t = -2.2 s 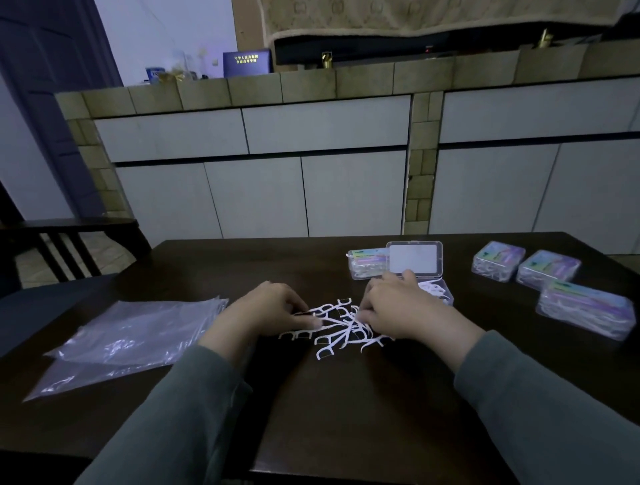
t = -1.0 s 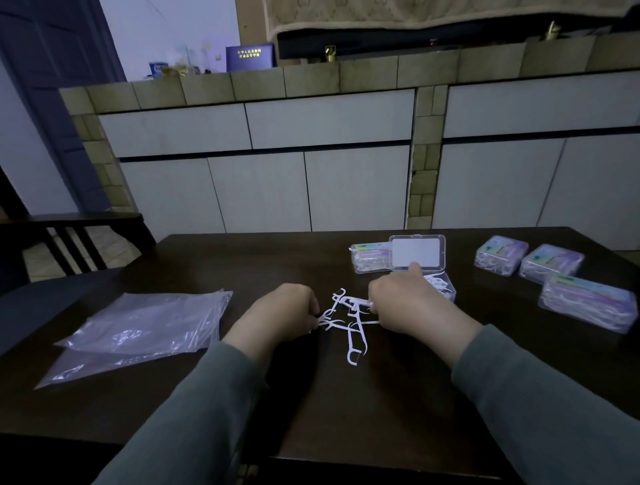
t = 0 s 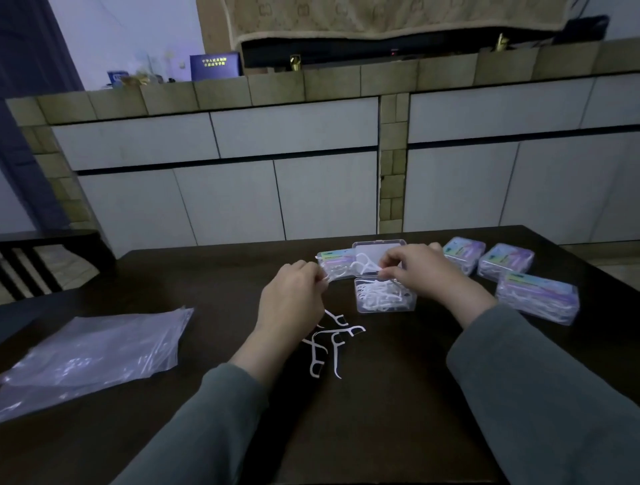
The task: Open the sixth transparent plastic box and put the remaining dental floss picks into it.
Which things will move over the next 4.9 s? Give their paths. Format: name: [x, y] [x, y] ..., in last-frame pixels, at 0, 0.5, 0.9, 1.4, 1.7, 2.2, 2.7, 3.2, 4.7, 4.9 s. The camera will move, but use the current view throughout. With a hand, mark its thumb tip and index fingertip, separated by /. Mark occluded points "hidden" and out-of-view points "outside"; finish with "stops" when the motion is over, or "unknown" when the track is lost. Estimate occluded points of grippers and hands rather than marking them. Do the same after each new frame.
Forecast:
clear plastic floss pick box: [384, 287] [384, 287] [405, 273] [398, 279] [406, 278] [393, 282] stops
bunch of white floss picks: [331, 277] [364, 272] [396, 283] [384, 284] [401, 286] [385, 288] hidden hidden hidden hidden
bunch of white floss picks: [367, 266] [386, 283] hidden hidden hidden hidden hidden hidden hidden hidden
bunch of white floss picks: [329, 340] [329, 340] [329, 340] [329, 340] [329, 340] [329, 340] [329, 340] [329, 340] [321, 318] [321, 315]
left hand: [321, 273]/[321, 273] [358, 265]/[356, 266] [389, 271]/[391, 268] [370, 271]/[378, 268] [393, 280]/[402, 273] [365, 277]/[367, 276] [322, 287]/[320, 285] [298, 339]/[295, 313] [304, 310]/[307, 308] [307, 303]/[305, 305]
right hand: [377, 269]/[376, 265] [385, 272]/[387, 274] [397, 306]/[398, 262] [398, 306]/[399, 262] [399, 305]/[399, 263] [398, 306]/[399, 263] [383, 289]/[386, 259] [328, 332]/[311, 307] [342, 314]/[344, 302] [345, 318]/[350, 298]

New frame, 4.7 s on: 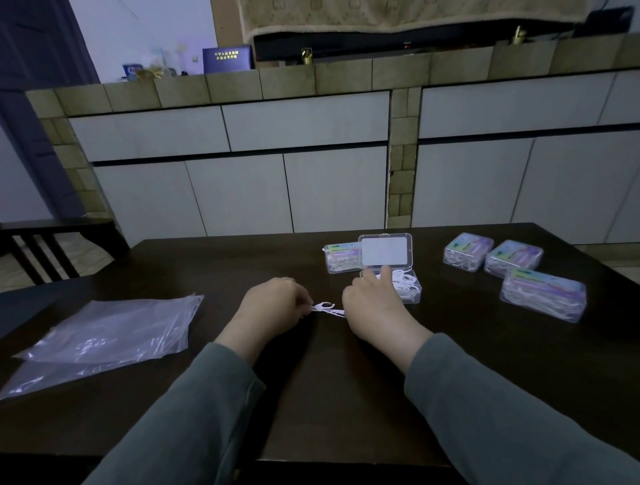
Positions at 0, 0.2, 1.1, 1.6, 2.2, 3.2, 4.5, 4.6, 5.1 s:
bunch of white floss picks: [326, 309] [326, 306] [337, 274] [372, 255] [410, 264] [391, 278] hidden hidden hidden
white floss pick: hidden hidden hidden [427, 323] [427, 323] [427, 323] [427, 325] [425, 324] [315, 320]
white floss picks: hidden hidden hidden [287, 319] [287, 319] [287, 319] [341, 309] [330, 313] [289, 328]
left hand: [310, 300]/[313, 299] [313, 293]/[311, 295] [325, 276]/[325, 276] [354, 260]/[354, 258] [399, 262]/[398, 259] [364, 270]/[365, 270] [322, 298]/[326, 296] [304, 305]/[309, 299] [270, 321]/[270, 324]
right hand: [348, 305]/[350, 294] [350, 309]/[356, 290] [399, 276]/[388, 265] [394, 262]/[395, 260] [404, 301]/[406, 245] [401, 300]/[407, 245] [410, 309]/[430, 299] [416, 320]/[430, 303] [326, 317]/[323, 305]

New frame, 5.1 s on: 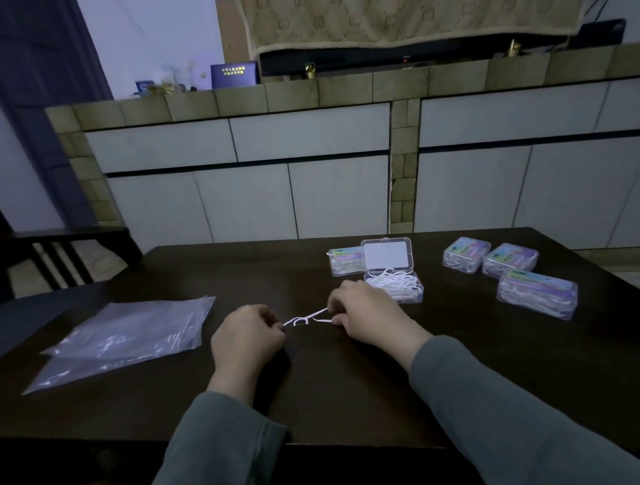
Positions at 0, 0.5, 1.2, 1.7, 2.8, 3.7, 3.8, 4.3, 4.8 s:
clear plastic floss pick box: [392, 278] [392, 278] [392, 278] [392, 278] [397, 265] [392, 280] [392, 280] [395, 282] [401, 282]
white floss pick: [320, 319] [302, 320] [323, 298] [381, 276] hidden hidden hidden hidden hidden
white floss picks: [296, 321] [283, 314] [295, 287] [367, 246] hidden hidden hidden hidden hidden
left hand: [278, 319]/[277, 322] [277, 321]/[267, 309] [285, 288]/[289, 290] [353, 258]/[357, 259] [417, 274]/[420, 264] [359, 279]/[363, 256] [362, 277]/[362, 251] [381, 290]/[388, 268] [396, 297]/[393, 282]
right hand: [330, 316]/[327, 305] [310, 308]/[295, 301] [340, 295]/[341, 284] [393, 272]/[387, 273] [407, 298]/[404, 260] [402, 297]/[406, 260] [401, 297]/[406, 260] [401, 299]/[403, 265] [403, 300]/[403, 266]

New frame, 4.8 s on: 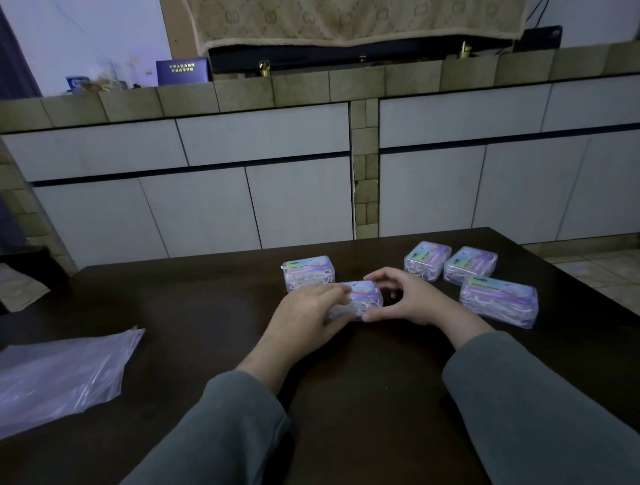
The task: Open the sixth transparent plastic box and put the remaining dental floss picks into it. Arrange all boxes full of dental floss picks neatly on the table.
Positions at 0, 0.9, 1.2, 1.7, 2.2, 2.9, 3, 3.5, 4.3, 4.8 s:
clear plastic floss pick box: [358, 300] [360, 299] [357, 298] [346, 299] [331, 277] [245, 257] stops
clear plastic floss pick box: [308, 272] [308, 272] [308, 272] [312, 270] [273, 269] [212, 260] [210, 258] [199, 257] stops
left hand: [354, 316]/[351, 298] [356, 315]/[356, 296] [346, 314]/[354, 289] [307, 282]/[314, 262] [272, 273]/[271, 270] [208, 270]/[210, 258] [206, 267]/[209, 256] [217, 257]/[217, 240] [408, 266]/[400, 247] [435, 262]/[430, 246]
right hand: [363, 318]/[363, 279] [364, 319]/[363, 279] [362, 317]/[365, 277] [346, 306]/[337, 281] [331, 281]/[326, 262] [244, 258]/[242, 248] [241, 257]/[240, 249] [246, 256]/[245, 237] [436, 262]/[429, 242] [474, 269]/[453, 250]

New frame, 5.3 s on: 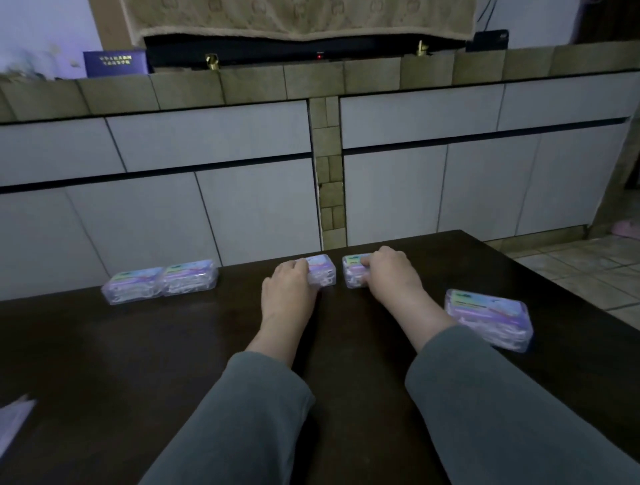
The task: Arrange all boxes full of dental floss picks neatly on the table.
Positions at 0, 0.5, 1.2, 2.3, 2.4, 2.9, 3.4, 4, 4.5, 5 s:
clear plastic floss pick box: [315, 271] [247, 270] [240, 267] [235, 269] stops
clear plastic floss pick box: [361, 270] [303, 263] [279, 260] [286, 259] stops
clear plastic floss pick box: [489, 319] [489, 319] [489, 319] [481, 313] [473, 311] [378, 287] [348, 261] [330, 253] stops
left hand: [315, 278]/[304, 264] [227, 276]/[238, 271] [235, 273]/[231, 257] [328, 330]/[286, 314] [329, 331]/[286, 313] [325, 329]/[283, 305] [325, 329]/[284, 303] [324, 328]/[284, 302] [194, 313]/[199, 313] outside
right hand: [365, 282]/[366, 261] [303, 262]/[305, 249] [277, 264]/[283, 238] [434, 337]/[461, 290] [434, 343]/[454, 292] [367, 317]/[363, 271] [337, 280]/[334, 252] [327, 270]/[317, 242] [213, 298]/[208, 279] outside

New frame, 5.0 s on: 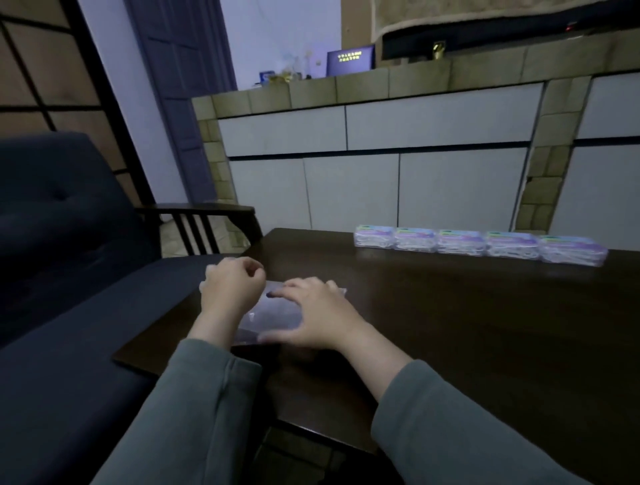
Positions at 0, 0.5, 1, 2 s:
clear plastic bags: [268, 312] [270, 305] [313, 275] [221, 298]
left hand: [258, 267]/[263, 266] [261, 318]/[226, 307] [304, 289]/[301, 280] [194, 329]/[191, 321]
right hand: [260, 331]/[268, 289] [296, 295]/[299, 304] [335, 259]/[340, 262] [223, 278]/[213, 281]

